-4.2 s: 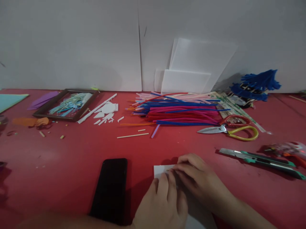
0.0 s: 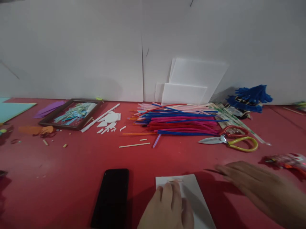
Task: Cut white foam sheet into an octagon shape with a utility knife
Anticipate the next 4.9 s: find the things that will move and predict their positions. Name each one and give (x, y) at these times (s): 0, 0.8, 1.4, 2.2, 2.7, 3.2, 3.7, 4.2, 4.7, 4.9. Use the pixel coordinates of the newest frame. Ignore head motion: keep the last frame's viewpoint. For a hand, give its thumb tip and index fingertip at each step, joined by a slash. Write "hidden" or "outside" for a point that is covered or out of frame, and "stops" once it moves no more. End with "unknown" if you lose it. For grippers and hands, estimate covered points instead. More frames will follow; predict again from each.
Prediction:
green and black utility knife: (246, 178) (202, 178) (202, 176) (211, 176) (213, 176) (212, 175) (214, 176) stops
left hand: (185, 204)/(181, 199) (189, 214)/(184, 200) (190, 224)/(184, 201) (188, 223)/(185, 199) (190, 221)/(183, 201) (187, 223)/(185, 201) outside/(185, 201) outside/(184, 201) outside/(184, 199) outside/(186, 202)
right hand: (241, 178)/(215, 173) (186, 179)/(188, 188) (185, 178)/(185, 185) (199, 181)/(185, 181) (194, 184)/(189, 184) (193, 182)/(189, 184) (194, 183)/(190, 186) (195, 182)/(192, 187) (192, 181)/(192, 185) (192, 181)/(192, 186)

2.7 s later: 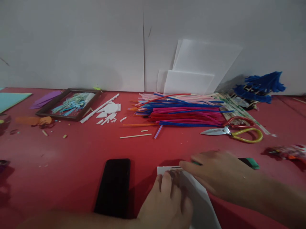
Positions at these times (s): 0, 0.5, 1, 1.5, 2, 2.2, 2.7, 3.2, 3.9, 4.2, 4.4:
left hand: (189, 205)/(182, 188) (185, 207)/(184, 188) (195, 225)/(184, 187) (194, 227)/(183, 187) (195, 228)/(184, 186) (196, 228)/(185, 188) outside/(184, 187) outside/(184, 187) outside/(184, 189) outside/(184, 190) outside/(182, 190)

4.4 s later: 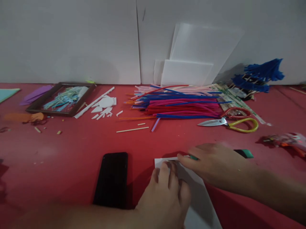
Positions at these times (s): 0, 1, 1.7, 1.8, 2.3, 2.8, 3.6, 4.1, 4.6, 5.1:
green and black utility knife: (211, 156) (223, 156) (211, 154) (211, 154) (214, 155) (215, 156) (218, 156) (221, 156) (226, 155) (226, 157)
right hand: (195, 161)/(189, 166) (204, 160)/(194, 162) (192, 160)/(186, 163) (192, 160)/(186, 164) (193, 159)/(189, 163) (198, 160)/(190, 165) (202, 161)/(192, 163) (204, 160)/(192, 162) (209, 161)/(193, 163) (209, 161)/(196, 164)

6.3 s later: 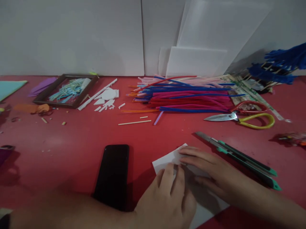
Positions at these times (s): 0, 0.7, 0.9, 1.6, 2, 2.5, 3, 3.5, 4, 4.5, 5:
white foam sheet: (191, 184) (188, 183) (189, 183) (197, 196) stops
short thin wooden stick: hidden hidden (186, 159) (178, 167) (178, 166) stops
left hand: (189, 199)/(185, 187) (179, 202)/(184, 182) (184, 210)/(184, 177) (184, 210)/(184, 193) (193, 217)/(187, 186) outside/(185, 186) (192, 213)/(187, 184) (186, 198)/(187, 181) (186, 198)/(187, 184) (197, 225)/(187, 187) outside/(190, 183)
right hand: (196, 172)/(177, 161) (188, 162)/(183, 165) (191, 155)/(187, 159) (188, 165)/(180, 167) (187, 167)/(180, 167) (186, 166)/(181, 168) (186, 166)/(182, 170) (185, 166)/(181, 169) (186, 164)/(182, 170) (187, 166)/(179, 168) (185, 164)/(179, 167)

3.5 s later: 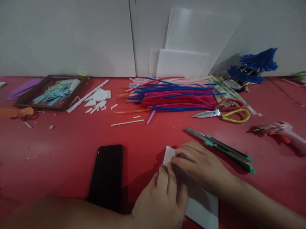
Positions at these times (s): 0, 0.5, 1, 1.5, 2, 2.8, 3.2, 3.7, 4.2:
left hand: (179, 191)/(179, 175) (179, 192)/(180, 178) (190, 216)/(180, 181) (196, 219)/(182, 177) (180, 197)/(176, 179) (187, 205)/(174, 181) (189, 204)/(174, 180) (177, 192)/(173, 186) (176, 191)/(174, 186)

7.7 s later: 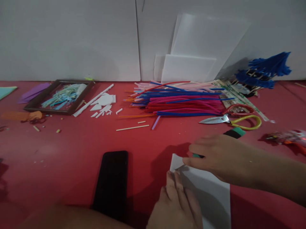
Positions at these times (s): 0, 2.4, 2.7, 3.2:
white foam sheet: (198, 195) (198, 195) (199, 200) (196, 185)
green and black utility knife: (211, 150) (225, 147) (227, 148) (227, 148)
left hand: (180, 199)/(180, 187) (189, 208)/(192, 193) (163, 205)/(179, 160) (170, 212)/(174, 164)
right hand: (199, 157)/(191, 165) (207, 149)/(197, 143) (190, 171)/(184, 176) (191, 166)/(185, 170)

